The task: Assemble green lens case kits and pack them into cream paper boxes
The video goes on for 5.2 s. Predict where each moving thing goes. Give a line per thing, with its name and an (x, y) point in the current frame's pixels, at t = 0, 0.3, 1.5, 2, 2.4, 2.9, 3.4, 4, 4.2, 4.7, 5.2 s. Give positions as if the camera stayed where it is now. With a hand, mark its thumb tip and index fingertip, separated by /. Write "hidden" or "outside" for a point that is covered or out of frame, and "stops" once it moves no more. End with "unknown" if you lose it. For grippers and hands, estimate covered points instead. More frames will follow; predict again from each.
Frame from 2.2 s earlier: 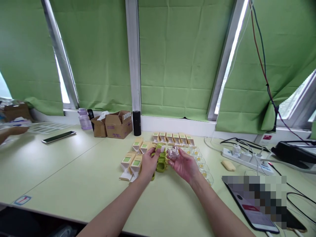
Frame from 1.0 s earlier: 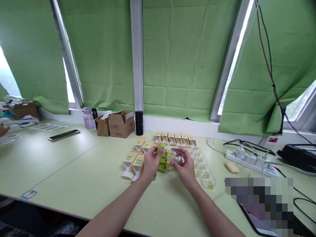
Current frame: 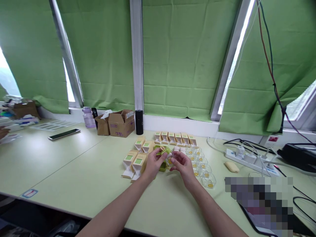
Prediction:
green plastic case lid: (165, 151) (167, 152) (172, 151) (174, 151) (173, 150) (178, 151) (174, 152) (171, 156) (172, 162) (175, 169) (176, 173)
clear plastic lens case container: (171, 157) (170, 157) (172, 157) (174, 156) (174, 155) (178, 155) (174, 156) (175, 156) (176, 161) (176, 174) (176, 179)
left hand: (169, 153)/(168, 151) (171, 155)/(170, 152) (171, 156)/(169, 148) (172, 160)/(171, 148) (172, 160)/(169, 147) (173, 159)/(171, 148) (174, 159)/(169, 147) (173, 163)/(171, 151) (168, 164)/(175, 156) (177, 178)/(178, 166) (177, 182)/(177, 173)
right hand: (171, 158)/(172, 153) (171, 158)/(172, 153) (174, 155)/(176, 148) (176, 153)/(176, 148) (179, 151)/(177, 148) (181, 152)/(178, 151) (178, 153)/(180, 148) (186, 150)/(185, 147) (189, 149)/(188, 147) stops

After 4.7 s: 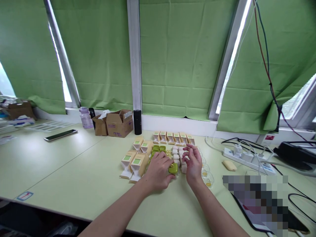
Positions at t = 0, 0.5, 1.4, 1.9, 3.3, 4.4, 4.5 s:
cream paper box with green label: (156, 136) (156, 136) (156, 136) (156, 136) (154, 125) (180, 141) (181, 141)
left hand: (175, 177)/(176, 166) (175, 182)/(175, 173) (153, 144)/(156, 144) (155, 149)/(156, 147) (153, 133)/(155, 124) (161, 172)/(171, 168) (160, 169)/(167, 166)
right hand: (189, 148)/(187, 146) (188, 148)/(186, 147) (190, 147)/(187, 146) (190, 147)/(186, 146) (189, 147)/(185, 147) (180, 147)/(180, 143) (180, 147)/(181, 142)

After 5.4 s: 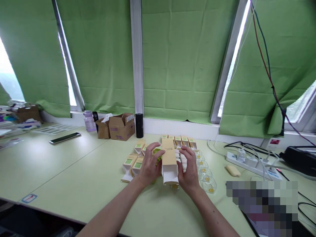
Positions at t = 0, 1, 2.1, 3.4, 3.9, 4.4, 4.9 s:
left hand: (162, 158)/(165, 152) (166, 156)/(165, 147) (169, 163)/(169, 153) (170, 162)/(170, 154) (169, 166)/(171, 151) (174, 170)/(170, 148) unknown
right hand: (180, 161)/(179, 151) (180, 160)/(173, 150) (179, 160)/(174, 152) (176, 162)/(175, 155) (177, 160)/(177, 153) (177, 160)/(176, 152) (177, 162)/(173, 153)

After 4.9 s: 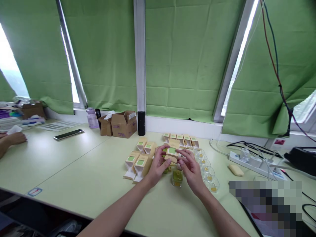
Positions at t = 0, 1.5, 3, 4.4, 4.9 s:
green plastic case lid: (177, 175) (177, 175) (177, 175) (186, 160) (192, 153)
clear plastic lens case container: (177, 182) (177, 182) (177, 182) (182, 164) (188, 155)
cream paper box with green label: (172, 153) (173, 152) (173, 147) (171, 160) (178, 172)
right hand: (180, 159)/(176, 151) (177, 160)/(176, 153) (179, 162)/(178, 148) (185, 165)/(183, 157) (189, 155)/(190, 147)

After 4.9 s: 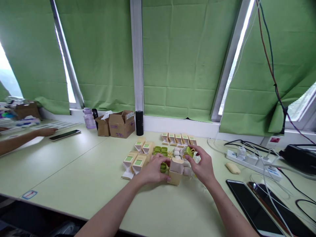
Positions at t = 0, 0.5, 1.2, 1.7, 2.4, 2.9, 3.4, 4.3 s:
green plastic case lid: (190, 152) (189, 152) (191, 151) (191, 147) (182, 152) (184, 156) (179, 161) (177, 168)
clear plastic lens case container: (185, 154) (185, 154) (186, 153) (188, 151) (179, 156) (180, 158) (176, 165) (175, 171)
left hand: (170, 182)/(171, 165) (170, 185)/(172, 160) (173, 166)/(175, 165) (169, 166)/(173, 154) (165, 169)/(172, 153) stops
right hand: (186, 154)/(188, 146) (186, 153)/(188, 147) (187, 152)/(190, 146) (191, 150)/(192, 143) (183, 155)/(182, 148) (183, 157)/(181, 151) (179, 166)/(178, 159) (177, 172)/(178, 168)

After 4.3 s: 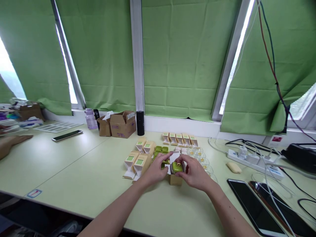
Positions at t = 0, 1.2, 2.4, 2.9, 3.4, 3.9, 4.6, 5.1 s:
left hand: (166, 169)/(173, 153) (166, 168)/(173, 152) (168, 165)/(173, 153) (172, 166)/(172, 155) (171, 167)/(171, 156) (171, 167)/(168, 154) (168, 168)/(172, 165) (169, 170)/(171, 169)
right hand: (178, 171)/(178, 167) (178, 167)/(177, 171) (184, 162)/(182, 157) (183, 164)/(182, 156) (179, 165)/(179, 157) (178, 166)/(179, 155) (182, 167)/(180, 168) (181, 171)/(181, 172)

